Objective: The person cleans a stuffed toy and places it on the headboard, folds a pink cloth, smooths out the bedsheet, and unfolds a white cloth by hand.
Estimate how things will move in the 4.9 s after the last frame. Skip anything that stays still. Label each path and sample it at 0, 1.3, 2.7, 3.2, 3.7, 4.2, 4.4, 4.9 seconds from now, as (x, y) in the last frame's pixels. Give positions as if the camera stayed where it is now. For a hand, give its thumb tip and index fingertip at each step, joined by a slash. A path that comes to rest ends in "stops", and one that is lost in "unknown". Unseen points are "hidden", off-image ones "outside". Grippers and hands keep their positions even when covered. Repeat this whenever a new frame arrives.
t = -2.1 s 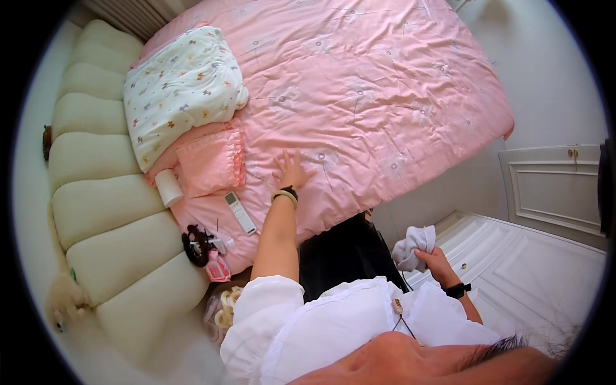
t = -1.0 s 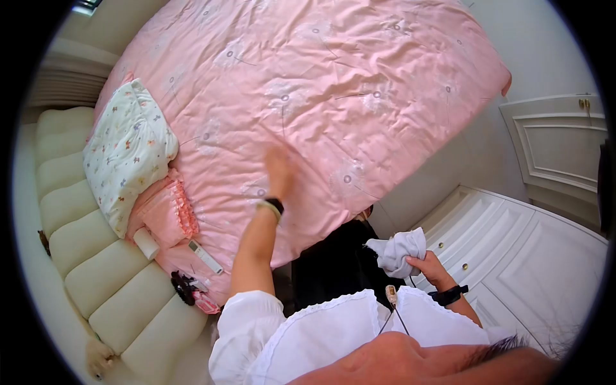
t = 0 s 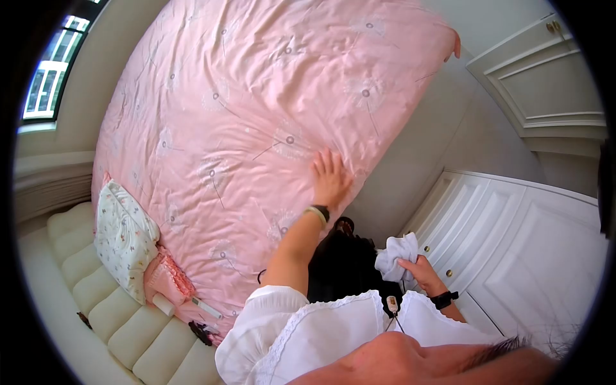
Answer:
crumpled white cloth: (396, 257) (451, 110) (458, 36) (462, 43) (467, 45) (467, 30) (455, 11) outside
pink dandelion-print bedsheet: (241, 135) (266, 89) (312, 66) (324, 70) (323, 74) (311, 42) (299, 30) (293, 21)
left hand: (349, 174)/(337, 152) (376, 60)/(364, 46) (434, 76)/(429, 76) (434, 69)/(432, 70) (444, 73)/(448, 74) (438, 35)/(430, 38) (441, 11)/(425, 9) (419, 10)/(421, 17)
right hand: (400, 260)/(398, 255) (455, 104)/(449, 106) (456, 33)/(454, 32) (452, 37)/(447, 33) (461, 39)/(460, 37) (462, 24)/(459, 23) (451, 5)/(443, 5) outside

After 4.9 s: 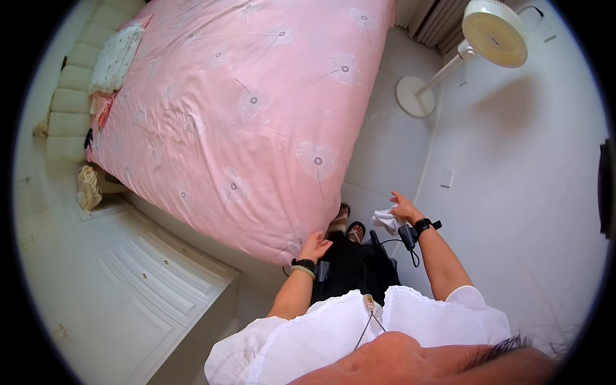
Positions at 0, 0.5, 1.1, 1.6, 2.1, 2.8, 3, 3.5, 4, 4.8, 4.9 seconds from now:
crumpled white cloth: (386, 219) (367, 149) (378, 150) (396, 147) (393, 150) (389, 112) (388, 114) (391, 86) (399, 59) (400, 3) (401, 3)
pink dandelion-print bedsheet: (226, 111) (228, 117) (239, 119) (236, 120) (244, 120) (249, 115) (249, 117) (255, 91) (255, 91) (265, 40) (263, 42)
left hand: (320, 231)/(322, 234) (337, 219)/(332, 221) (341, 223)/(336, 226) (362, 232)/(360, 236) (367, 230)/(359, 235) (341, 205)/(340, 205) (354, 208)/(356, 211) (361, 155)/(363, 158) (376, 81)/(378, 90) (380, 67)/(382, 72) (381, 66)/(383, 71)
right hand: (391, 212)/(393, 191) (363, 135)/(367, 131) (373, 141)/(366, 137) (383, 136)/(389, 137) (381, 138)/(388, 138) (381, 101)/(379, 99) (381, 100)/(382, 100) (389, 73)/(389, 70) (401, 46)/(402, 41) outside outside

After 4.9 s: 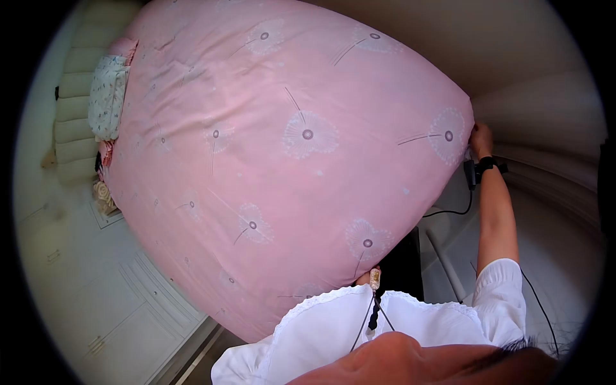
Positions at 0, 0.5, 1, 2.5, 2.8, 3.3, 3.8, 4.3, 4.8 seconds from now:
crumpled white cloth: (471, 156) (484, 160) (464, 181) (367, 304) (351, 356) (373, 351) (324, 364) (253, 373) (225, 365)
pink dandelion-print bedsheet: (250, 154) (255, 155) (248, 157) (223, 168) (244, 150) (244, 150) (244, 150) (244, 150) (181, 290)
left hand: (373, 260)/(374, 260) (376, 261)/(378, 261) (388, 268)/(390, 269) (283, 306)/(266, 293) (332, 341)/(337, 334) (329, 335)/(331, 322) (279, 337)/(269, 326) (257, 372)/(258, 366) (223, 367)/(223, 362)
right hand: (472, 124)/(471, 123) (489, 132)/(492, 134) (463, 160)/(471, 153) (365, 299)/(376, 284) (351, 355)/(358, 345) (372, 348)/(378, 336) (326, 364)/(323, 357) (251, 380)/(250, 375) (246, 323)/(246, 312)

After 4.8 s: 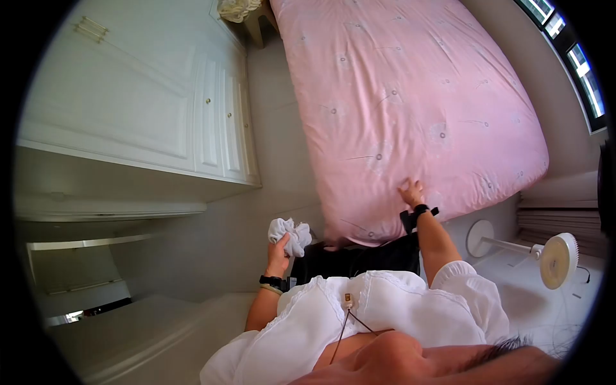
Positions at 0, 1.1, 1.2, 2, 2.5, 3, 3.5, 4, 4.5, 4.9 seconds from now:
crumpled white cloth: (290, 236) (243, 128) (242, 115) (245, 41) (264, 14) outside outside outside outside outside
pink dandelion-print bedsheet: (404, 96) (377, 71) (376, 66) (350, 27) (335, 11) (338, 9) (341, 13) outside (331, 1) (331, 1)
left hand: (288, 234)/(286, 228) (238, 123)/(243, 123) (239, 110)/(244, 111) (243, 37)/(247, 40) (260, 11)/(264, 13) outside outside outside outside outside
right hand: (396, 188)/(408, 177) (370, 116)/(386, 113) (358, 114)/(373, 113) (270, 61)/(280, 59) (280, 37)/(293, 34) (320, 16)/(332, 14) (343, 9)/(353, 5) outside outside outside/(279, 0)

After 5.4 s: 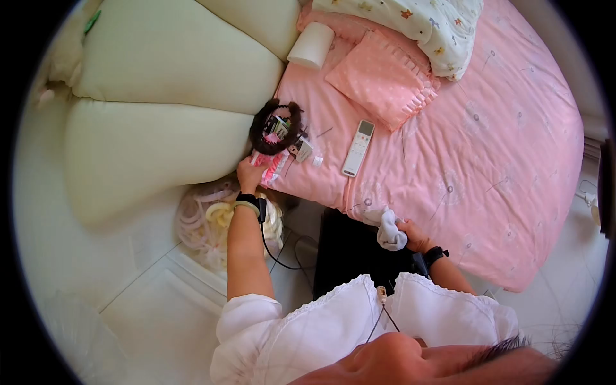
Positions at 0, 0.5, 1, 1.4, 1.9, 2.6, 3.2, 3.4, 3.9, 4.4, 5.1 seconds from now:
crumpled white cloth: (389, 229) (399, 229) (398, 230) (395, 234) (416, 255) (454, 274) (479, 286) (478, 290) (471, 295) (467, 298) (469, 305)
pink dandelion-print bedsheet: (462, 154) (462, 154) (462, 154) (462, 157) (466, 155) (452, 148) (452, 148) (456, 147) (464, 153) (481, 169) (487, 187)
pink wet wipes pack: (269, 165) (252, 171) (292, 122) (313, 118) stops
left hand: (268, 163)/(258, 160) (256, 170)/(247, 169) (265, 136)/(267, 135) (266, 155)/(256, 155) (297, 153)/(287, 148) (348, 225)/(330, 219) (434, 279)/(438, 266) (483, 209)/(490, 193) (506, 222)/(516, 211) (493, 274)/(502, 273) (523, 254)/(530, 245)
right hand: (393, 227)/(387, 226) (403, 227)/(397, 223) (402, 231)/(395, 226) (398, 235)/(391, 230) (421, 257)/(414, 250) (457, 277)/(451, 267) (482, 289)/(479, 279) (481, 293)/(479, 283) (473, 298)/(471, 290) (469, 306)/(465, 298) (472, 310)/(467, 303)

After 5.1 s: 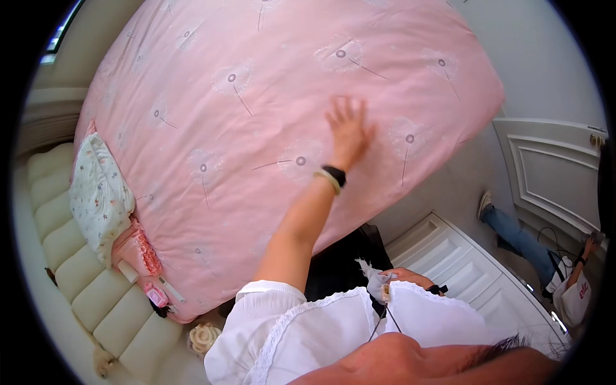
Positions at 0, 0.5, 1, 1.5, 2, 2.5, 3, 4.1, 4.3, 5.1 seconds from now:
crumpled white cloth: (376, 282) (370, 275) (335, 300) (329, 310) (425, 276) (493, 232) (545, 181) (551, 82) (547, 79) outside
pink dandelion-print bedsheet: (265, 144) (258, 162) (221, 195) (205, 202) (205, 202) (292, 69) (413, 18) outside outside outside
left hand: (373, 124)/(361, 100) (337, 215)/(327, 191) (264, 293)/(258, 281) (267, 299)/(269, 303) (286, 221)/(258, 211) (340, 151)/(315, 138) (468, 86)/(458, 69) (466, 15)/(449, 6) outside outside
right hand: (386, 285)/(377, 277) (382, 286)/(372, 277) (340, 303)/(332, 293) (333, 314)/(327, 303) (432, 279)/(421, 266) (499, 235)/(489, 223) (550, 183)/(543, 174) (556, 84)/(546, 79) (550, 78)/(541, 75) outside

